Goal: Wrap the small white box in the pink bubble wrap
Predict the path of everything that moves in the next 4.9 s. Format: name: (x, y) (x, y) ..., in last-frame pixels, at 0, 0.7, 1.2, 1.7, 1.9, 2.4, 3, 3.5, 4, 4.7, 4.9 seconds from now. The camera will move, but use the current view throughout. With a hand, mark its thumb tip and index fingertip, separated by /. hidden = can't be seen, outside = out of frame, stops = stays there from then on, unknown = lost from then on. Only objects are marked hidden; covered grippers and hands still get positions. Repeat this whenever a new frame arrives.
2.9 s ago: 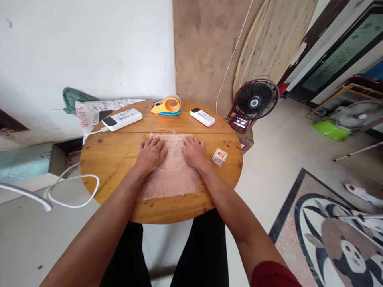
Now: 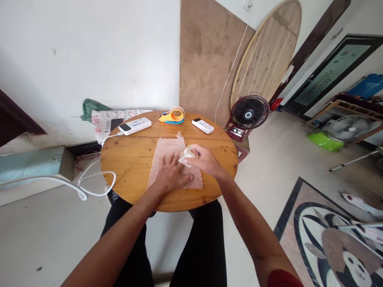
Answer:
small white box with red logo: (188, 156) (186, 155) (183, 159) (183, 159) (181, 159) stops
left hand: (191, 177)/(186, 159) (191, 178)/(187, 160) (169, 163)/(172, 157) (165, 163)/(170, 161) (167, 162)/(170, 161) (165, 162)/(170, 159) (165, 162)/(170, 160) (166, 161)/(171, 159) stops
right hand: (184, 160)/(189, 157) (182, 156)/(184, 154) (181, 166)/(181, 150) (184, 166)/(182, 154) (182, 165)/(180, 152) stops

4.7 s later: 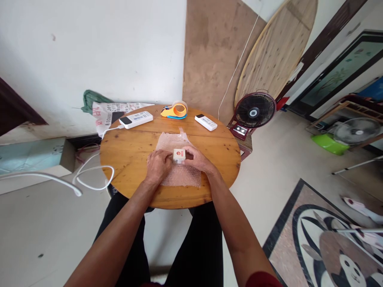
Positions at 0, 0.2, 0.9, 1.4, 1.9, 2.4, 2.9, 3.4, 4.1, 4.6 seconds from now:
pink bubble wrap sheet: (175, 161) (175, 161) (175, 161) (175, 159) (176, 159) (179, 150) stops
left hand: (168, 158)/(173, 155) (169, 158)/(172, 154) (169, 186)/(172, 186) (171, 183)/(170, 187) (170, 177)/(170, 182) (174, 147)/(173, 148) (179, 150)/(174, 149) (179, 150)/(175, 151) (178, 149)/(175, 152) (180, 151)/(175, 151)
right hand: (182, 163)/(180, 152) (181, 163)/(179, 151) (183, 162)/(179, 151) (182, 161)/(179, 150) (182, 159)/(179, 147) (189, 151)/(187, 144) (189, 149)/(190, 150) (189, 148)/(191, 150) (188, 149)/(191, 151) (189, 151)/(189, 148)

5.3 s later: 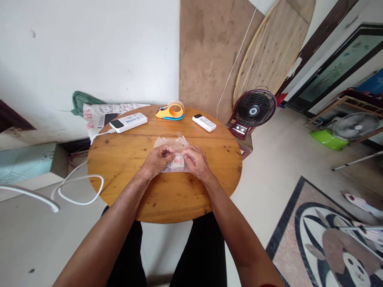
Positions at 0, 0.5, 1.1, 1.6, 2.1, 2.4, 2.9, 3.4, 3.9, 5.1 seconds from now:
left hand: (178, 156)/(174, 154) (178, 155)/(172, 154) (159, 158)/(151, 156) (165, 160)/(159, 160) (171, 155)/(166, 157) (162, 160)/(156, 166) (164, 159)/(158, 163) (174, 155)/(171, 159) (177, 161)/(178, 162) (175, 163)/(181, 159)
right hand: (186, 157)/(181, 158) (176, 162)/(176, 160) (177, 161)/(176, 160) (177, 161)/(176, 160) (176, 162)/(176, 161) (176, 162)/(176, 161) (176, 162)/(176, 161) (176, 162)/(175, 160) (181, 162)/(178, 159) (191, 160)/(195, 163)

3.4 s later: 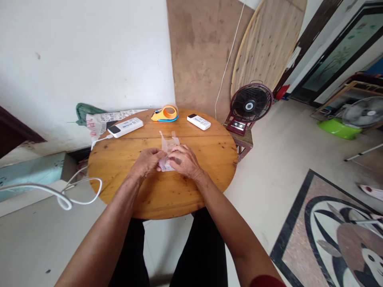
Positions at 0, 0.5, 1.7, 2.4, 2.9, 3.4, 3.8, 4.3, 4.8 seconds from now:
left hand: (166, 155)/(164, 158) (169, 160)/(171, 161) (168, 162)/(174, 158) (169, 161)/(174, 158) (169, 161)/(175, 159) (171, 160)/(167, 159) stops
right hand: (169, 161)/(168, 159) (173, 160)/(171, 158) (184, 158)/(188, 161) (179, 151)/(180, 154) (174, 152)/(173, 154) (177, 155)/(171, 152) (175, 155)/(170, 157) (176, 155)/(168, 151) (181, 145)/(179, 145)

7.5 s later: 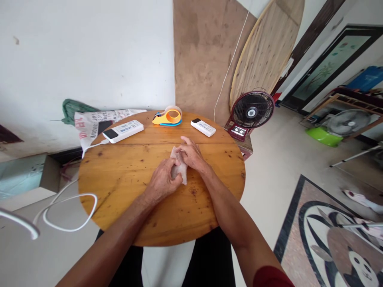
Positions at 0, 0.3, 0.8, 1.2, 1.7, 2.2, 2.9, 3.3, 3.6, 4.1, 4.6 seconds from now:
pink bubble wrap sheet: (179, 165) (179, 165) (180, 162) (179, 162) (179, 161) (178, 158) (177, 157) (178, 157) (178, 156) (176, 162) (175, 165)
left hand: (178, 174)/(179, 167) (178, 174)/(181, 164) (177, 174)/(184, 168) (177, 174)/(184, 167) (177, 174)/(184, 168) (177, 172)/(182, 164) (176, 172)/(182, 165) (176, 172)/(182, 165) (177, 171)/(182, 163) (176, 169)/(168, 152) (179, 168)/(175, 160)
right hand: (183, 153)/(176, 152) (181, 154)/(175, 154) (190, 147)/(187, 146) (182, 149)/(185, 154) (180, 152)/(181, 153) (180, 146)/(182, 149) (179, 146)/(182, 150) (179, 146)/(181, 149) (179, 147)/(180, 146) (177, 157)/(180, 157) (179, 163)/(181, 164)

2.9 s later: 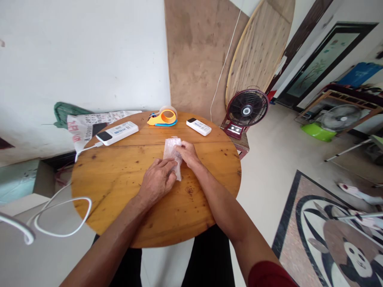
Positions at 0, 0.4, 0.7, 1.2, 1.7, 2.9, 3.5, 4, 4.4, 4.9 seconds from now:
pink bubble wrap sheet: (173, 157) (173, 157) (173, 156) (171, 162) (170, 165) (169, 176) (169, 176) (172, 174) (169, 172) (168, 174)
left hand: (171, 172)/(178, 165) (172, 172)/(177, 165) (172, 171)/(177, 163) (172, 169)/(164, 153) (174, 168)/(170, 160) (165, 183)/(171, 169) (166, 181)/(172, 168) (172, 167)/(173, 169) (172, 177)/(175, 165) (171, 175)/(173, 166)
right hand: (175, 146)/(178, 150) (175, 146)/(177, 149) (174, 147)/(175, 146) (172, 157)/(175, 157) (174, 163)/(176, 164) (176, 183)/(171, 178) (179, 180)/(170, 177) (174, 163)/(174, 167) (173, 164)/(170, 165) (173, 167)/(170, 165)

